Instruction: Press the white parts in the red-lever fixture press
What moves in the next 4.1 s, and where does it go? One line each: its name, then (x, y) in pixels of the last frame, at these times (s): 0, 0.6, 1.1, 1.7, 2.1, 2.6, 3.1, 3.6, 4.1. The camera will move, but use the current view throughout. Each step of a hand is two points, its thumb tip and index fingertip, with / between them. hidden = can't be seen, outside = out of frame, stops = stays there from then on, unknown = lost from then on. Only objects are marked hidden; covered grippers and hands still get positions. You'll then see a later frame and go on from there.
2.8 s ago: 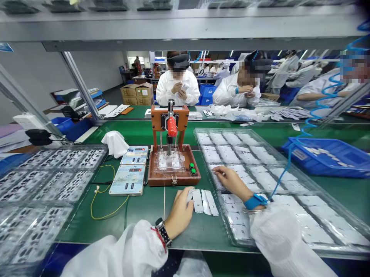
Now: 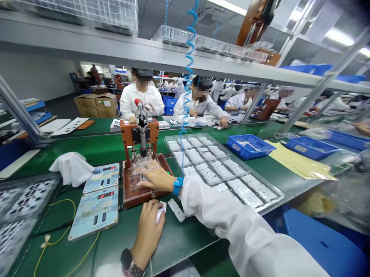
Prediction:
flat white part: (161, 212) (161, 211) (161, 211) (160, 212) (159, 218) (134, 199) (139, 177) stops
flat white part: hidden hidden hidden hidden hidden (159, 213) (161, 175) (152, 175) (150, 175)
flat white part: hidden hidden hidden hidden (155, 229) (158, 226) (158, 217) stops
left hand: (161, 210)/(165, 208) (160, 211)/(165, 208) (160, 211)/(164, 208) (159, 212)/(164, 208) (159, 235)/(162, 205) (141, 208)/(138, 182) (144, 183)/(144, 170) (141, 179)/(142, 168) (135, 179)/(137, 167)
right hand: (138, 184)/(133, 173) (187, 167)/(194, 162) (184, 158)/(188, 156) (197, 171)/(185, 170) (190, 170)/(183, 171) (160, 237)/(153, 212) (162, 186)/(159, 176) (153, 180)/(149, 167) (163, 151)/(157, 149)

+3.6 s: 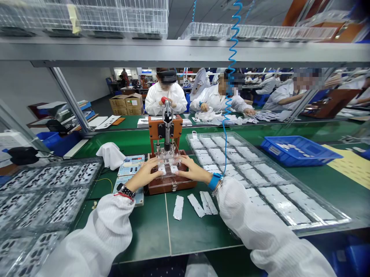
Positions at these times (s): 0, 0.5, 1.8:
left hand: (164, 171)/(165, 161) (158, 169)/(160, 159) (134, 195)/(136, 167)
right hand: (175, 173)/(171, 161) (186, 146)/(180, 145) (189, 155)/(185, 142)

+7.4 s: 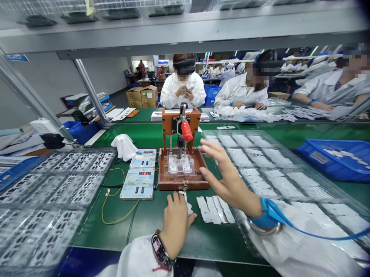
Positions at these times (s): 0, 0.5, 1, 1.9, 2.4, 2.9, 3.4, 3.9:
red press lever: (186, 130) (190, 127) (184, 91) stops
flat white part: (183, 197) (182, 201) (181, 198) (176, 202) (176, 202) (176, 202) (180, 199) (181, 200)
left hand: (189, 213)/(181, 195) (191, 229)/(191, 207) (196, 222)/(191, 207) (168, 225)/(183, 228) unknown
right hand: (203, 169)/(198, 150) (187, 129)/(181, 122) (188, 84)/(189, 88) (176, 169)/(171, 162) (169, 172)/(168, 167) (167, 171)/(168, 164) (208, 178)/(213, 168) (252, 174)/(252, 176)

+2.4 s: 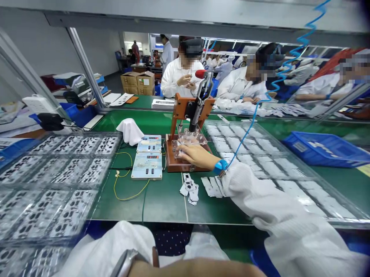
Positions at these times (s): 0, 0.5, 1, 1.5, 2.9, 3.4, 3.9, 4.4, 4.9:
right hand: (180, 155)/(177, 151) (178, 154)/(177, 148) (215, 161)/(218, 152) (251, 159)/(249, 160) (260, 167)/(246, 163) (233, 161)/(228, 161) (229, 161)/(229, 161) (194, 214)/(189, 186) (189, 197)/(183, 185)

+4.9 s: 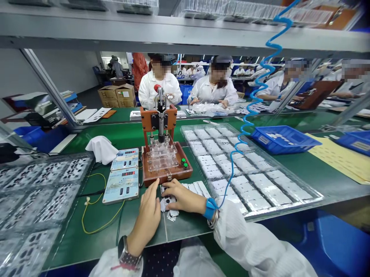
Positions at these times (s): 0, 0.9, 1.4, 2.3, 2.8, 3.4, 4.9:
flat white part: (165, 195) (185, 160) (171, 156) (168, 159) stops
flat white part: (173, 212) (173, 200) (157, 159) (156, 161) stops
left hand: (156, 198)/(160, 180) (176, 208)/(174, 188) (161, 165)/(160, 154) (158, 164)/(161, 155) (157, 165)/(160, 155) (156, 168)/(156, 156) (133, 188)/(132, 162)
right hand: (166, 211)/(161, 198) (181, 162)/(181, 155) (170, 161)/(169, 148) (170, 165)/(166, 154) (166, 164)/(163, 155) (166, 161)/(162, 157) (168, 152)/(157, 146)

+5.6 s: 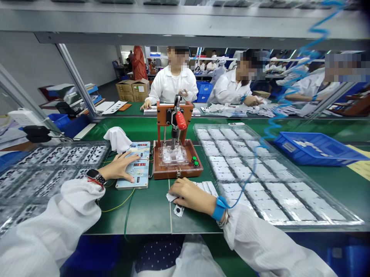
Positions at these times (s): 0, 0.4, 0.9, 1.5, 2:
flat white part: (179, 208) (179, 208) (177, 206) (180, 198) (183, 195)
left hand: (136, 181)/(140, 157) (138, 169)/(137, 149) (158, 179)/(164, 180) (162, 198)/(172, 193) (165, 205)/(173, 196)
right hand: (175, 201)/(170, 197) (176, 196)/(167, 196) (176, 209)/(174, 200) (183, 202)/(180, 203) (186, 193)/(178, 193)

